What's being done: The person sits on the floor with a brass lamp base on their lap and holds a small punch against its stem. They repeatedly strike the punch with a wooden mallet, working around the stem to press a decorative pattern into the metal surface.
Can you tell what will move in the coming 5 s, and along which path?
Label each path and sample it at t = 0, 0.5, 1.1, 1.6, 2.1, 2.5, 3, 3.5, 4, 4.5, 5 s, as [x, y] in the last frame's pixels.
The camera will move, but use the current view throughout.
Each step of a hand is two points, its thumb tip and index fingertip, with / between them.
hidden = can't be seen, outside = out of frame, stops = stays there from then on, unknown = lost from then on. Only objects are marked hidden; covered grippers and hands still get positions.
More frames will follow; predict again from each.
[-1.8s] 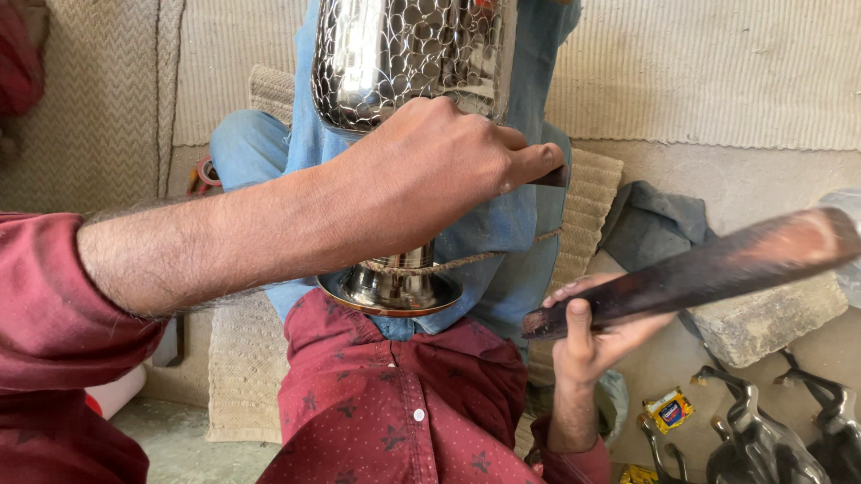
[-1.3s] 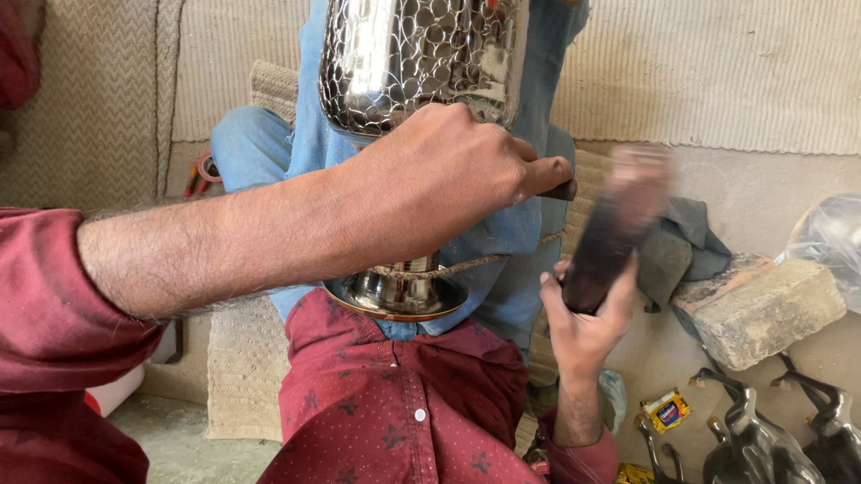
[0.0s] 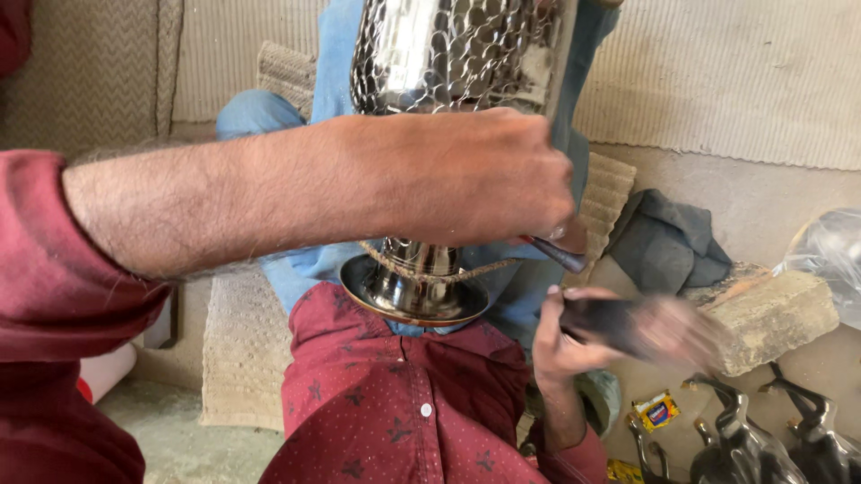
dark wooden mallet: [643, 328] [651, 326] [686, 235] [668, 139] [552, 93] [530, 80] [597, 109] [688, 216] [763, 317] [765, 255] [715, 226]
small metal punch with red band: [552, 251] [545, 257] [570, 204] [523, 154] [441, 145] [436, 154] [423, 156] [569, 172] [565, 166] [572, 177] [577, 190]
left hand: [527, 225]/[562, 230] [527, 229]/[563, 238] [480, 205]/[576, 170] [464, 178]/[534, 111] [439, 167]/[433, 120] [443, 161]/[422, 114] [449, 166]/[438, 114] [494, 193]/[581, 139] [492, 189]/[583, 133] [492, 199]/[586, 135] [474, 205]/[589, 144]
right hand: [556, 290]/[629, 303] [564, 290]/[645, 310] [608, 280]/[707, 249] [662, 249]/[713, 149] [723, 189]/[658, 27] [718, 169]/outside [704, 200]/[726, 26] [599, 268]/[672, 233] [653, 292]/[823, 307] [624, 284]/[791, 275] [597, 274]/[733, 234]

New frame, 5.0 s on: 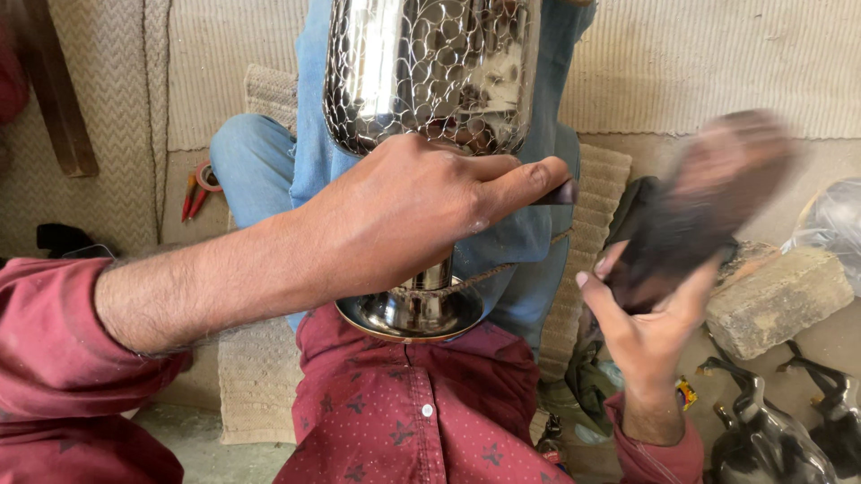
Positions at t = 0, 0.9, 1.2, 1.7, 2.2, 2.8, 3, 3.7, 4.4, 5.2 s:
dark wooden mallet: [700, 212] [724, 358] [673, 326] [626, 311] [752, 217] [617, 53] [525, 72] [467, 51] [728, 169] [619, 240]
small metal punch with red band: [550, 194] [535, 262] [534, 271] [526, 275] [517, 206] [432, 169] [410, 170] [380, 175] [471, 179] [525, 223]
left hand: [453, 215]/[556, 148] [489, 246]/[563, 242] [487, 240]/[558, 249] [478, 246]/[526, 249] [429, 224]/[518, 170] [425, 191]/[429, 116] [416, 187]/[404, 122] [404, 189]/[358, 137] [433, 203]/[487, 137] [444, 227]/[539, 182]
right hand: [588, 269]/[717, 220] [591, 293]/[648, 303] [584, 292]/[630, 299] [573, 286]/[638, 302] [617, 262]/[664, 222] [647, 197]/[633, 43] [662, 175]/[613, 14] [685, 153]/[517, 15] [665, 253]/[767, 196] [600, 292]/[685, 248]

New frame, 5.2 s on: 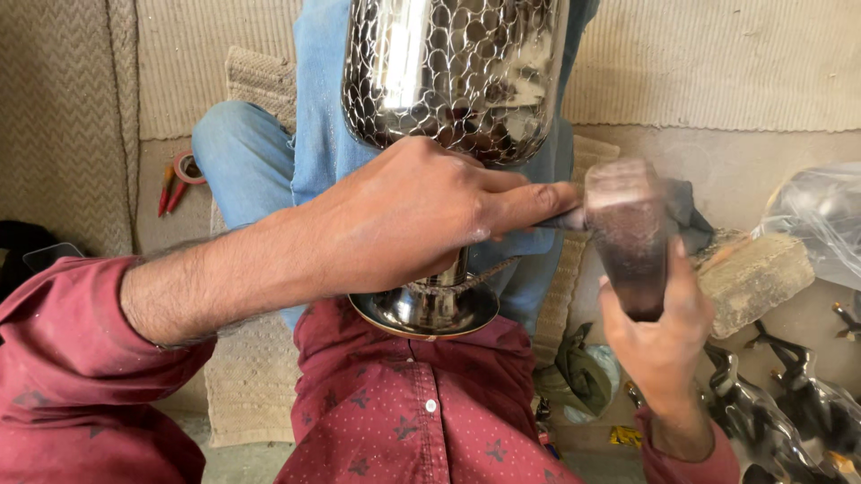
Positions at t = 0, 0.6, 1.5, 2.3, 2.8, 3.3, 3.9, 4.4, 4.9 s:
dark wooden mallet: [630, 235] [690, 250] [586, 134] [636, 221] [772, 373] [563, 460] [732, 359] [760, 273] [645, 225]
small metal punch with red band: [557, 221] [542, 228] [455, 181] [518, 218] [528, 284] [370, 251] [451, 205] [488, 205] [492, 218]
left hand: [470, 223]/[575, 180] [458, 235]/[561, 186] [448, 204]/[461, 133] [436, 251]/[536, 185] [429, 276]/[556, 272] [389, 227]/[406, 222] [456, 228]/[477, 168] [468, 230]/[523, 170] [451, 235]/[518, 179]
right hand: [607, 285]/[697, 244] [626, 278]/[717, 251] [685, 220]/[678, 95] [651, 282]/[726, 218] [607, 305]/[658, 317] [680, 399]/[860, 454] [602, 326]/[775, 323] [604, 303]/[681, 262] [656, 302]/[701, 263]

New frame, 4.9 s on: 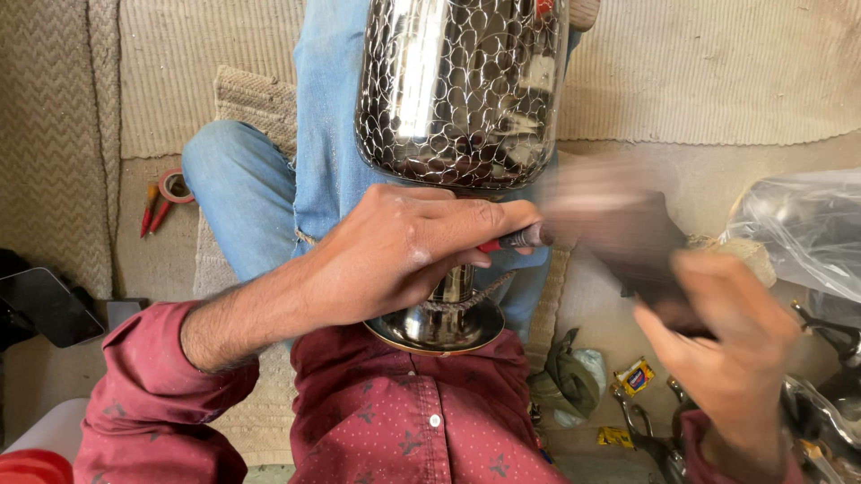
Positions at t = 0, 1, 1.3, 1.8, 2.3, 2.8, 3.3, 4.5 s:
dark wooden mallet: [632, 242] [791, 92] [797, 120] [763, 189] [775, 305] [762, 391] [638, 343] [751, 377]
small metal punch with red band: [506, 241] [462, 209] [466, 216] [500, 242] [508, 261] [520, 295] [512, 310] [512, 272]
left hand: [465, 256]/[532, 207] [463, 232]/[471, 167] [465, 234]/[478, 163] [478, 263]/[524, 206] [463, 278]/[540, 234] [446, 291]/[556, 279] [463, 311]/[558, 312] [459, 278]/[555, 249]
right hand: [643, 311]/[685, 276] [713, 192]/[720, 167] [683, 216]/[709, 186] [659, 288]/[749, 205] [659, 320]/[747, 292] [638, 329]/[682, 330] [609, 350]/[662, 341] [675, 360]/[837, 370]

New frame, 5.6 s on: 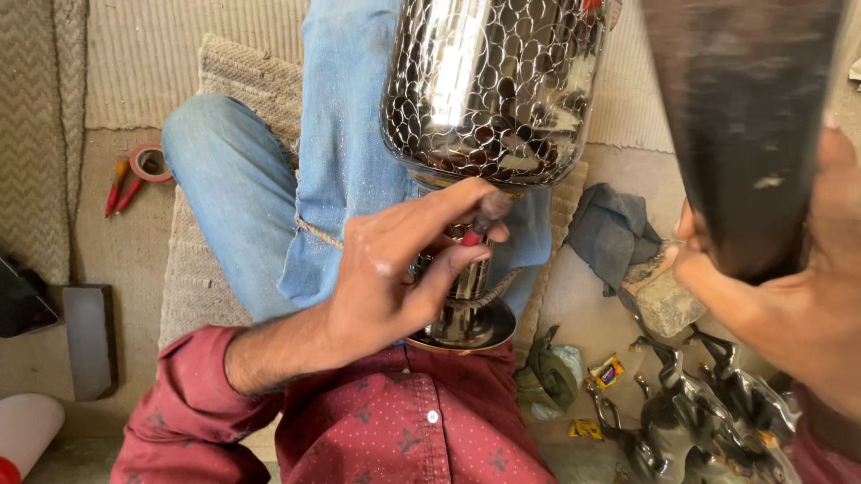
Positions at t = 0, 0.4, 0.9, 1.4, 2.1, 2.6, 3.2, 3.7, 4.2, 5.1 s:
dark wooden mallet: [747, 121] [542, 181] [543, 182] [771, 156] [638, 270] [736, 399] [671, 295] [687, 150] [541, 118] [799, 283]
small metal punch with red band: [478, 229] [453, 235] [446, 240] [489, 243] [536, 276] [539, 324] [535, 291] [480, 248] [445, 243] [508, 255]
left hand: [472, 241]/[494, 185] [462, 248]/[450, 195] [470, 251]/[441, 208] [488, 258]/[507, 211] [512, 290]/[582, 256] [489, 313]/[590, 327] [491, 301]/[565, 265] [471, 261]/[497, 205] [458, 260]/[442, 215] [501, 280]/[529, 224]
right hand: [672, 245]/[746, 152] [655, 226]/[626, 111] [644, 238]/[601, 142] [660, 252]/[674, 222] [631, 313]/[682, 274] [621, 334]/[669, 337] [638, 313]/[717, 287] [653, 272]/[695, 171] [612, 216]/[570, 81] [716, 287]/[755, 286]

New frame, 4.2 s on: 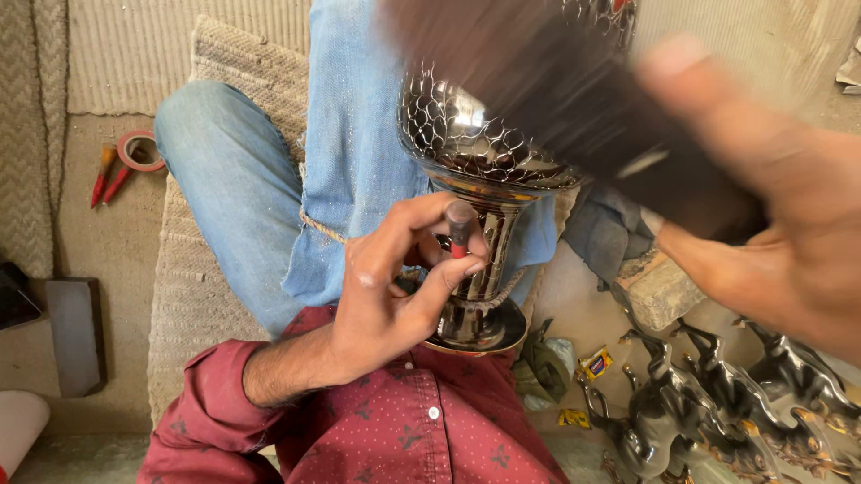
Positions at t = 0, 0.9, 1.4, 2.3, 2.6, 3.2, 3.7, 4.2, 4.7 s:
dark wooden mallet: [579, 108] [820, 286] [736, 286] [709, 376] [788, 432] [775, 413] [652, 257] [791, 83] [518, 121]
small metal punch with red band: [459, 239] [531, 254] [556, 293] [542, 321] [536, 329] [524, 325] [491, 263] [433, 232] [416, 229]
left hand: [472, 258]/[457, 210] [521, 280]/[557, 223] [485, 299]/[602, 271] [505, 333]/[601, 326] [496, 333]/[592, 343] [485, 328]/[574, 330] [481, 278]/[521, 222] [450, 253]/[439, 197] [447, 254]/[408, 206]
right hand: [645, 215]/[623, 67] [731, 287]/[775, 288] [649, 327]/[751, 289] [635, 329]/[683, 331] [669, 343]/[726, 359] [657, 332]/[708, 337] [666, 297]/[748, 237] [687, 213]/[681, 177] [698, 175]/[562, 91]

